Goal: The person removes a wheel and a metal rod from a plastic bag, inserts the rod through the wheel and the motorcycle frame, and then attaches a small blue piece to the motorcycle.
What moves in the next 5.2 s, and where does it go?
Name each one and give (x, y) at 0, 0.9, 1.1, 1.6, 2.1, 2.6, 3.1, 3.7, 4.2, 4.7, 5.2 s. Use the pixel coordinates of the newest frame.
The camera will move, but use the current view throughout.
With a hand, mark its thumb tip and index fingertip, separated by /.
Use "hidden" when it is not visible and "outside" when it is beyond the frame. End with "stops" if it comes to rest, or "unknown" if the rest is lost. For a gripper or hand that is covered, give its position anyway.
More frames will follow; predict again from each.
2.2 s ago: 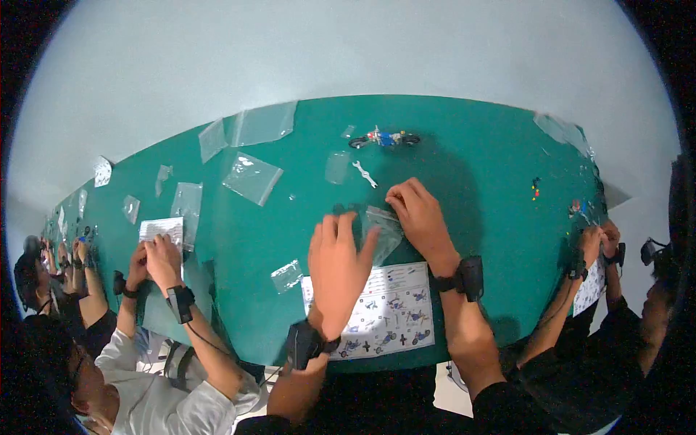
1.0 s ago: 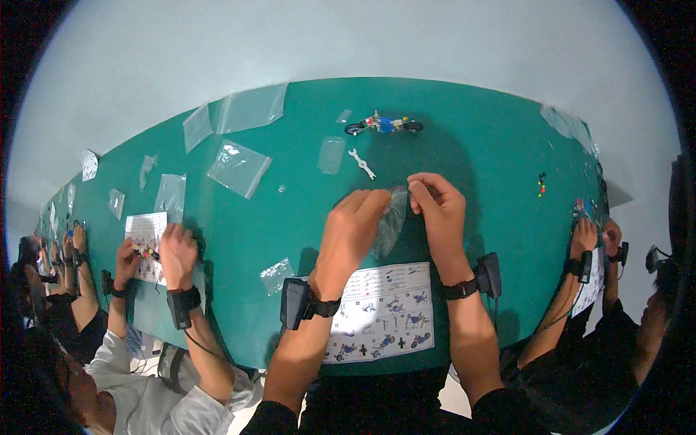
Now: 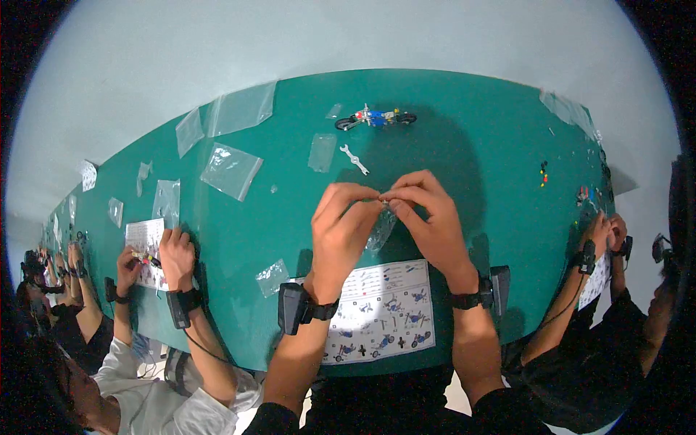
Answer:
clear zip bag: (382, 227) (400, 216) (398, 218) (391, 227) (381, 188) (395, 198) (411, 165) (412, 172) (397, 180) stops
small silver wrench: (355, 160) (355, 160) (355, 160) (355, 160) (355, 160) (355, 160) (356, 160) (314, 195) (276, 237) stops
L-shaped metal hex key: hidden hidden hidden hidden hidden (342, 253) (342, 253) (342, 253) (342, 253) (343, 244) (342, 236)
left hand: (378, 212)/(379, 203) (380, 211)/(384, 200) (379, 208)/(381, 196) (379, 205)/(381, 193) (382, 210)/(371, 175) (360, 196)/(363, 184) (359, 174)/(348, 153) (299, 199)/(300, 189) (317, 259)/(312, 241) (340, 247)/(332, 245) (340, 202)/(335, 194)
right hand: (391, 205)/(387, 196) (414, 194)/(416, 184) (410, 197)/(410, 185) (400, 210)/(399, 196) (403, 198)/(405, 196) (435, 180)/(412, 199) (406, 193)/(408, 186) (402, 196)/(404, 189) (388, 206)/(387, 201) (388, 209)/(386, 199) (390, 207)/(387, 196)

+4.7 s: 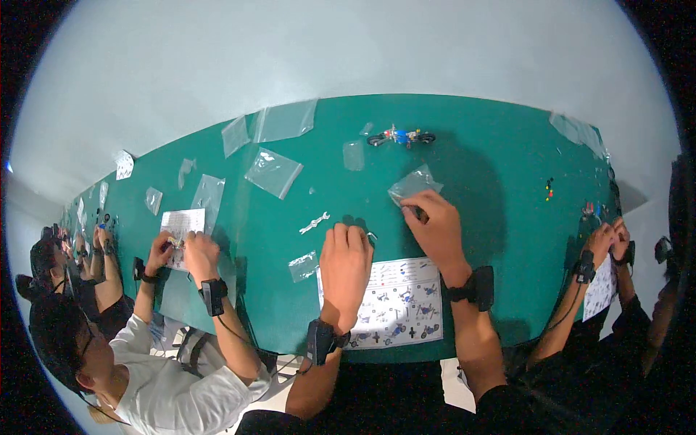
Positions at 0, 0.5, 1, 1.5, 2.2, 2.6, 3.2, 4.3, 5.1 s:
left hand: (365, 241)/(359, 239) (368, 203)/(364, 197) (364, 201)/(361, 196) (361, 204)/(356, 203) (363, 206)/(358, 203) (363, 209)/(358, 205) (361, 209)/(359, 205) stops

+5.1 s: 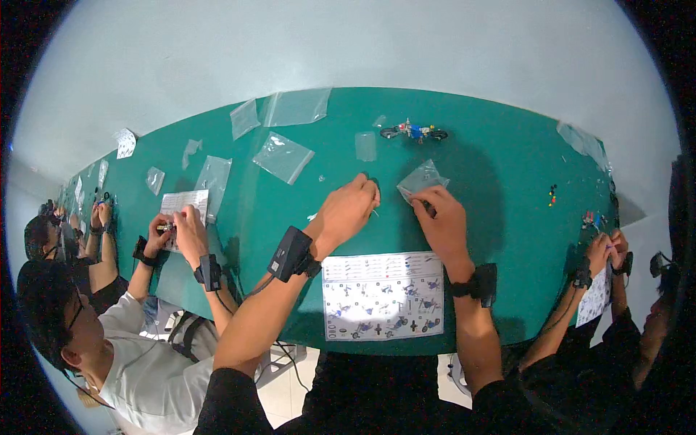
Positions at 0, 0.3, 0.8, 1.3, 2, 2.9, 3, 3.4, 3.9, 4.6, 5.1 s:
small clear bag of screws: (303, 253) (303, 253) (303, 253) (303, 253) (303, 253) (303, 253) (303, 253) (303, 253) (303, 275) (302, 311) (306, 318)
left hand: (373, 202)/(373, 198) (373, 202)/(370, 199) (374, 202)/(373, 198) (374, 203)/(373, 199) (372, 203)/(373, 196) (369, 210)/(369, 207) (367, 213)/(371, 210) (349, 245)/(362, 225) (301, 275)/(308, 252) (322, 351)/(319, 333) (319, 356)/(323, 351)

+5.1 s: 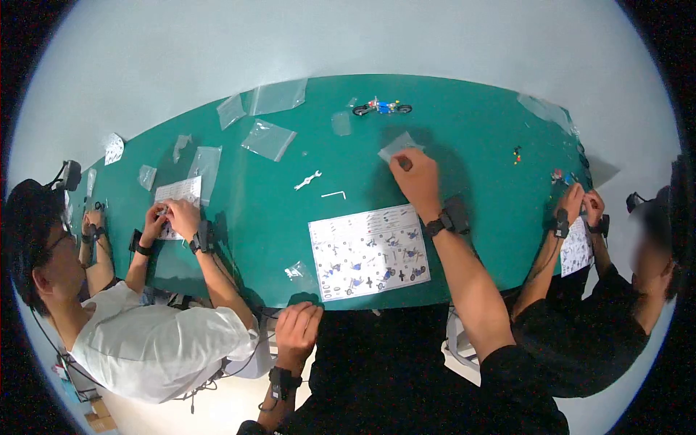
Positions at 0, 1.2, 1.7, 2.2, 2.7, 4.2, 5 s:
clear zip bag: (400, 147) (396, 161) (397, 165) (396, 164) (400, 167) (388, 185) (389, 193)
left hand: (315, 316)/(319, 309) (386, 193)/(387, 185) (385, 191)/(386, 182) (379, 188)/(380, 182) (382, 191)/(386, 179) (380, 190)/(374, 181) (385, 194)/(374, 195)
right hand: (394, 159)/(395, 155) (391, 185)/(395, 180) (395, 184)/(396, 180) (395, 184)/(394, 180) (398, 179)/(396, 177) (397, 182)/(396, 180) (393, 184)/(392, 183)

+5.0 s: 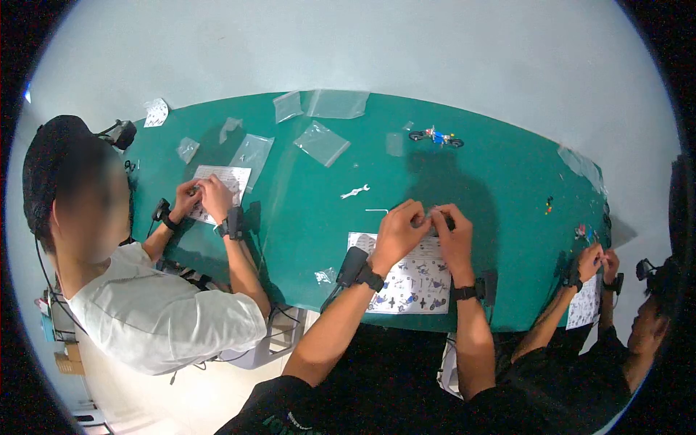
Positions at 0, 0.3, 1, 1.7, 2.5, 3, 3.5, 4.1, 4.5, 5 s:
clear zip bag: (430, 221) (435, 220) (428, 221) (429, 222) (426, 224) (426, 227) (426, 223) (425, 225) (430, 221) (447, 206)
printed instruction sheet: (400, 275) (400, 275) (400, 275) (400, 275) (400, 275) (400, 275) (400, 275) (400, 275) (400, 275) (382, 281)
left hand: (427, 221)/(416, 220) (431, 221)/(424, 216) (420, 211)/(417, 203) (425, 217)/(422, 212) (422, 217)/(419, 214) (426, 218)/(424, 216) (421, 214)/(419, 212) (425, 216)/(424, 215) (422, 213)/(422, 211) (385, 304)/(392, 283)
right hand: (435, 213)/(435, 212) (442, 210)/(442, 210) (440, 211)/(442, 212) (435, 214)/(439, 212) (433, 216)/(435, 214) (432, 219)/(434, 214) (435, 215)/(437, 211) (433, 217)/(435, 213) (442, 212)/(444, 209) (467, 203)/(463, 201)

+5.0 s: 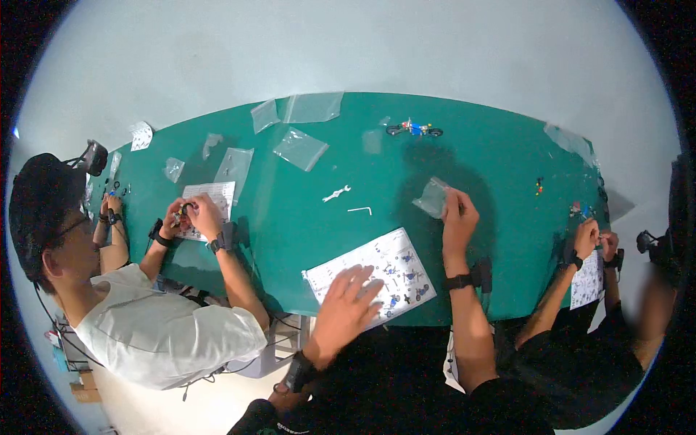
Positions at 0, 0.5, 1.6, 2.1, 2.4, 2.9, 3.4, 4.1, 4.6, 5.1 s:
clear zip bag: (433, 198) (460, 190) (413, 181) stops
small silver wrench: (336, 194) (336, 194) (315, 174) stops
L-shaped metal hex key: (360, 209) (360, 209) (360, 209) (344, 182) (346, 181) (346, 181) (346, 181) (346, 181) (346, 181) hidden
small clear bag of screws: (312, 282) (312, 282) (312, 282) (312, 282) (312, 282) (302, 261) (334, 195) stops
printed instruction sheet: (372, 281) (402, 261) (407, 245) (407, 245) (407, 245) (407, 245) (406, 246) (410, 238) stops
blue and silver toy motorcycle: (414, 129) (414, 129) (414, 129) (414, 129) (414, 129) (414, 129) (414, 129) (414, 129) (418, 133) (410, 150)
left hand: (376, 304)/(381, 282) (409, 291)/(417, 264) (349, 191)/(344, 175) (337, 189)/(337, 173) (362, 253)/(360, 234) (345, 300)/(338, 274) (366, 239)/(362, 214) (359, 223)/(353, 201) (360, 224)/(355, 203) (393, 167)/(378, 135)
right hand: (451, 192)/(447, 191) (474, 191)/(476, 181) (419, 228)/(421, 207) (424, 226)/(424, 207) (424, 226)/(425, 207) (426, 223)/(427, 207) (427, 224)/(429, 209) (427, 146)/(441, 124) (435, 145)/(440, 140) (434, 152)/(436, 148)

